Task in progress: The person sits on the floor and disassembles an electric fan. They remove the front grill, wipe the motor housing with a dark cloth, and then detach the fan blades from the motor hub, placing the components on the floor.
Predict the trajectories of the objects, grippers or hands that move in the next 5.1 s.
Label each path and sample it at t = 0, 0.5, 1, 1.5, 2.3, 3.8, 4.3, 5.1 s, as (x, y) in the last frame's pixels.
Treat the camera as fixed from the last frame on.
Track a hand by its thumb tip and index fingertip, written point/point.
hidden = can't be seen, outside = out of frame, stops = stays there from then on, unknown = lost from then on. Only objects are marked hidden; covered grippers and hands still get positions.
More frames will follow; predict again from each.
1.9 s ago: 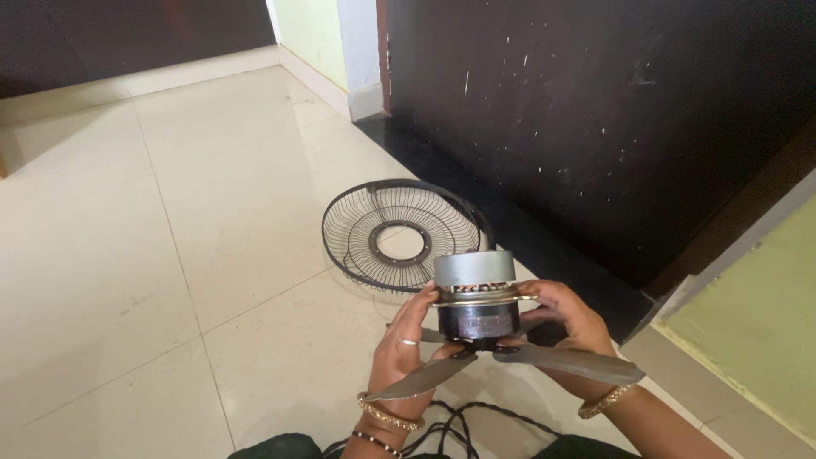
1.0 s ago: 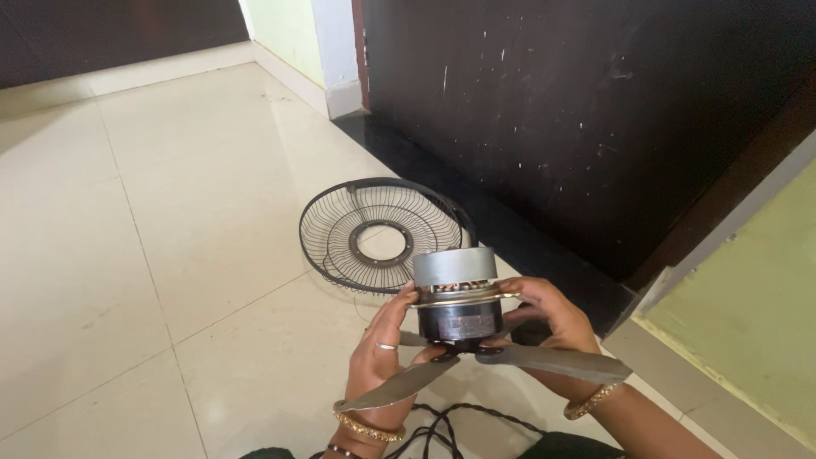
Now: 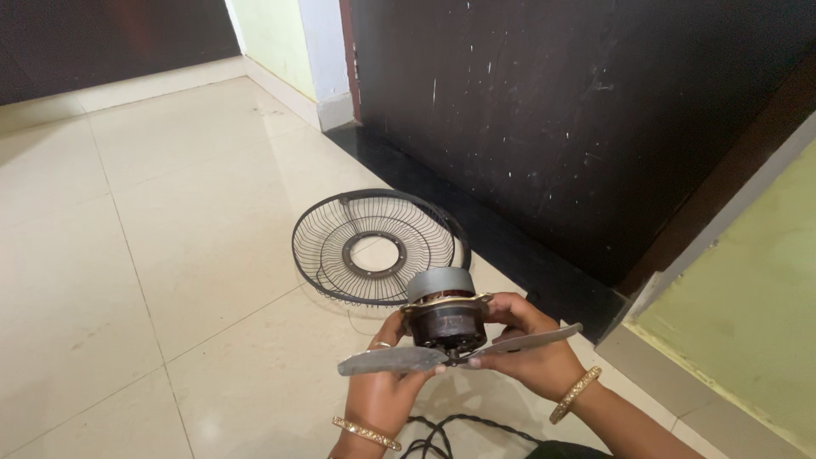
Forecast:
fan motor with four metal blades: (449, 329) (453, 346) (452, 366) (448, 365) (444, 363) (432, 337) stops
left hand: (442, 369)/(405, 308) (446, 372)/(418, 352) (441, 374)/(424, 369) (438, 369)/(420, 372) (434, 366)/(414, 378) (390, 377)/(377, 368) (383, 379)/(377, 367) (379, 398)/(374, 374)
right hand: (478, 364)/(484, 302) (476, 366)/(485, 313) (469, 364)/(478, 337) (466, 363)/(485, 338) (458, 363)/(476, 343) (482, 366)/(480, 356) (488, 365)/(483, 355) (515, 376)/(501, 355)

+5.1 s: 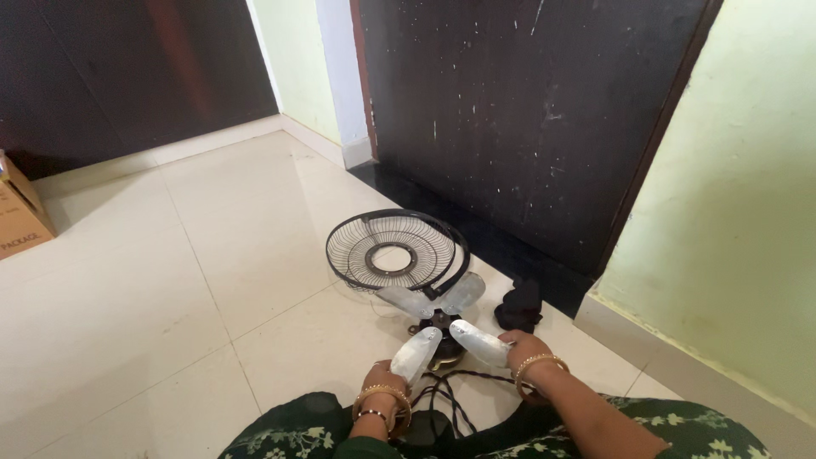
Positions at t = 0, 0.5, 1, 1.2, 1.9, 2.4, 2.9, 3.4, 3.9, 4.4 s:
left hand: (401, 379)/(396, 362) (399, 369)/(389, 356) (400, 368)/(389, 350) (398, 366)/(389, 350) (404, 358)/(384, 348) (423, 366)/(387, 347) (426, 377)/(389, 347) (422, 375)/(387, 345) (416, 366)/(366, 348) (430, 371)/(395, 345)
right hand: (511, 352)/(500, 338) (508, 356)/(499, 340) (510, 352)/(499, 337) (507, 360)/(499, 343) (476, 368)/(500, 340) (481, 371)/(498, 344) (481, 370)/(498, 338) (480, 372)/(498, 343) (467, 383)/(491, 353) (457, 369)/(458, 347)

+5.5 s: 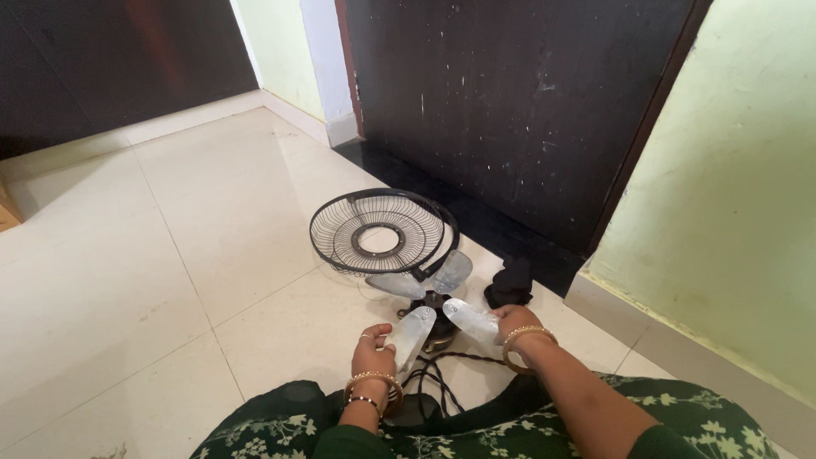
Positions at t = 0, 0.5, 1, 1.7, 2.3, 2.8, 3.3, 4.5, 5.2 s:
left hand: (391, 348)/(388, 329) (387, 343)/(385, 327) (387, 345)/(376, 326) (388, 340)/(346, 333) (432, 354)/(430, 352) (415, 349)/(416, 347) (404, 340)/(401, 334) stops
right hand: (497, 337)/(490, 317) (497, 327)/(487, 318) (496, 334)/(488, 320) (478, 355)/(474, 345) (446, 362)/(447, 355) (500, 313)/(517, 297) (505, 317)/(502, 307) (501, 318)/(498, 308) (496, 315)/(500, 311)

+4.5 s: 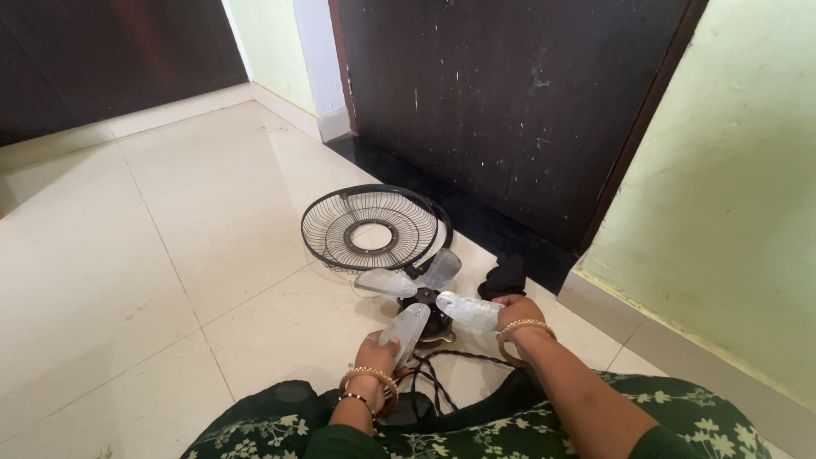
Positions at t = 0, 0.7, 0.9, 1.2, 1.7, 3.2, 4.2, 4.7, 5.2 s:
left hand: (395, 338)/(392, 333) (392, 336)/(389, 329) (392, 335)/(388, 328) (391, 335)/(386, 327) (383, 334)/(366, 328) (425, 354)/(428, 351) (407, 332)/(400, 317) (432, 342)/(409, 311) (435, 349)/(406, 306)
right hand: (495, 315)/(492, 306) (489, 313)/(494, 308) (486, 311)/(488, 305) (484, 313)/(488, 313) (478, 326)/(475, 324) (486, 320)/(477, 296) (466, 329)/(461, 321) (459, 336)/(455, 338) (473, 323)/(472, 312)

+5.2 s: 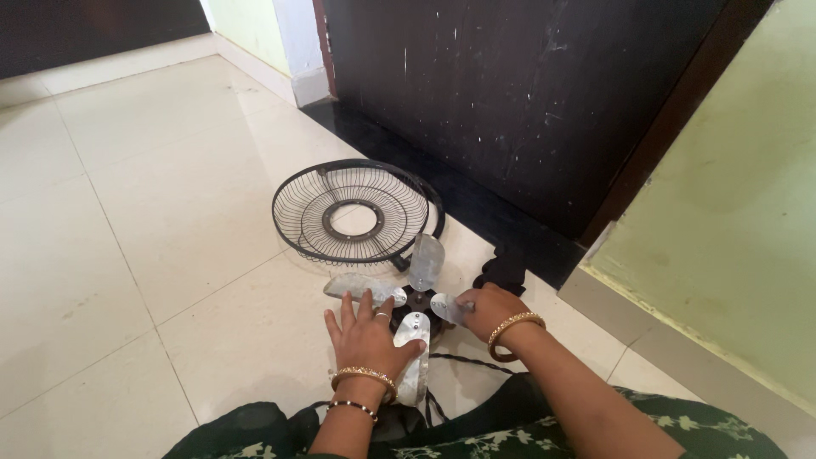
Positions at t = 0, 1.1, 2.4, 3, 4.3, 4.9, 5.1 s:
right hand: (463, 317)/(460, 302) (461, 305)/(459, 280) (428, 311)/(419, 294) (421, 298)/(419, 295) (417, 299)/(428, 299) (447, 292)/(438, 281) (454, 298)/(445, 286)

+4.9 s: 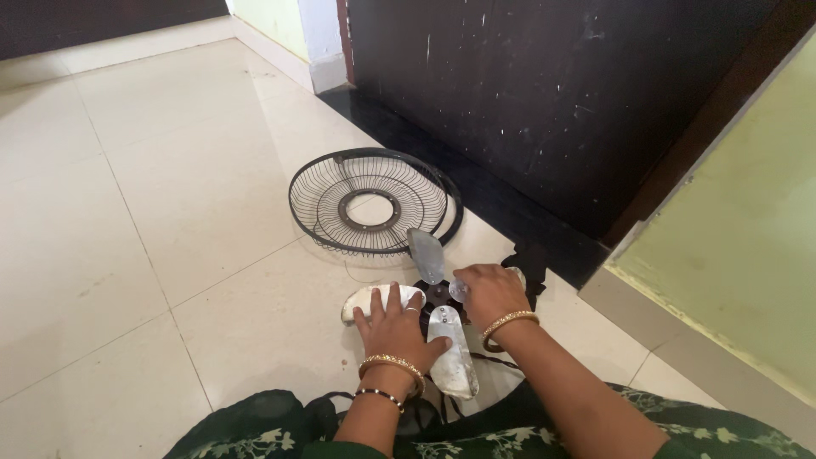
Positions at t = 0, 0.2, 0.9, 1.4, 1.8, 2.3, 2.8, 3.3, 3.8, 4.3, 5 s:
left hand: (448, 347)/(416, 296) (447, 346)/(417, 295) (438, 365)/(402, 316) (424, 348)/(399, 304) (423, 348)/(397, 303) (423, 348)/(397, 305) (423, 348)/(395, 301) (425, 346)/(391, 307) (416, 329)/(409, 311) (442, 338)/(444, 336) (437, 338)/(436, 334)
right hand: (467, 288)/(458, 275) (474, 294)/(464, 281) (476, 314)/(484, 297) (469, 341)/(470, 294) (469, 343)/(468, 295) (469, 339)/(469, 288) (469, 337)/(470, 288) (463, 342)/(471, 294) (457, 343)/(469, 297) (448, 345)/(467, 302) (468, 321)/(471, 306)

